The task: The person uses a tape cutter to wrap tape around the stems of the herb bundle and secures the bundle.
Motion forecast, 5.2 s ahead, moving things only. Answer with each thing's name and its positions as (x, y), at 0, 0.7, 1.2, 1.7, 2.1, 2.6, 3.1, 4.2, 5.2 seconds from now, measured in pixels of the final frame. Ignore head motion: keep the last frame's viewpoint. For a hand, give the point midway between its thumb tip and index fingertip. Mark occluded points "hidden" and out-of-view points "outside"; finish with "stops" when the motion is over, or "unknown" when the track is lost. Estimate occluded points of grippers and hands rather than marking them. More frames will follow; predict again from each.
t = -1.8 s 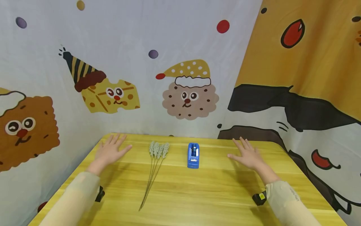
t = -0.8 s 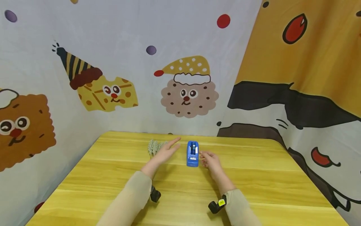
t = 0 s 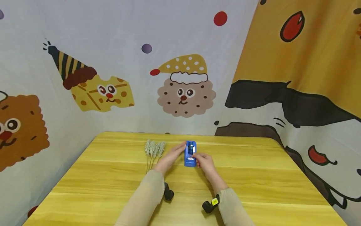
clear tape strip: (191, 153) (190, 153) (191, 154) (191, 153) (191, 153) (190, 154) (191, 156) (191, 160) (191, 165)
right hand: (194, 157) (193, 157) (192, 157) (192, 156) (191, 156) (191, 158) (191, 161) (192, 168) (193, 174)

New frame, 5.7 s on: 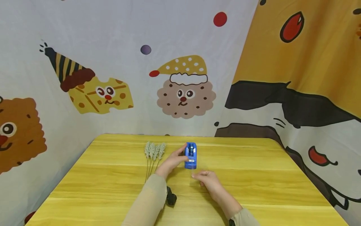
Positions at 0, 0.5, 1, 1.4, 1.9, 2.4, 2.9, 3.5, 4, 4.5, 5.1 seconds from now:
clear tape strip: (192, 168) (192, 171) (192, 172) (192, 174) stops
right hand: (193, 179) (194, 183) (194, 186) (194, 188) (193, 190) stops

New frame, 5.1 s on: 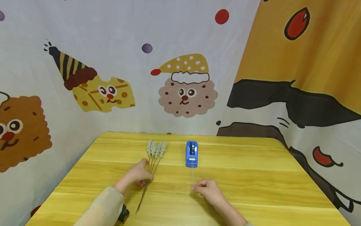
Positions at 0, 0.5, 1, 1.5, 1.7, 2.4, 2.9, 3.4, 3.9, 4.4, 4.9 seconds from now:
dried herb bundle: (152, 165) (151, 165) (150, 164) (151, 165) (151, 164) (153, 163) (155, 164) (154, 164) (153, 165) (152, 153) (158, 151)
left hand: (151, 170) (149, 177) (148, 178) (149, 177) (149, 175) (151, 176) (152, 176) (153, 176) (152, 174) (148, 163) (145, 161)

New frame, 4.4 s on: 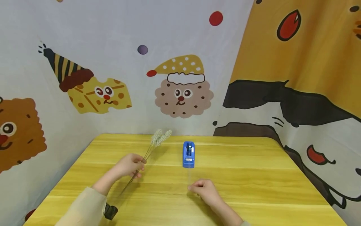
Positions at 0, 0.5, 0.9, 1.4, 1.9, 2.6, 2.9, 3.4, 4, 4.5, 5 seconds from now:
dried herb bundle: (148, 154) (154, 152) (157, 165) (162, 185) (171, 204) (195, 193) (197, 182) (199, 176) stops
left hand: (145, 164) (142, 162) (139, 172) (142, 190) (154, 202) (181, 195) (184, 187) (186, 180) stops
right hand: (190, 189) (190, 189) (191, 188) (196, 185) (192, 180) (194, 177) (193, 178) (192, 180) (193, 185) (192, 185) (192, 182)

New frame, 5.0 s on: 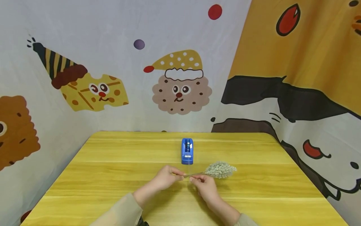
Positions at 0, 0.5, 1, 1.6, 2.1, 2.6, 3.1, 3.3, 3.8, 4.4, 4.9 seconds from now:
right hand: (191, 179) (192, 177) (192, 179) (192, 180) (191, 179) (192, 192) (198, 173) (197, 178) stops

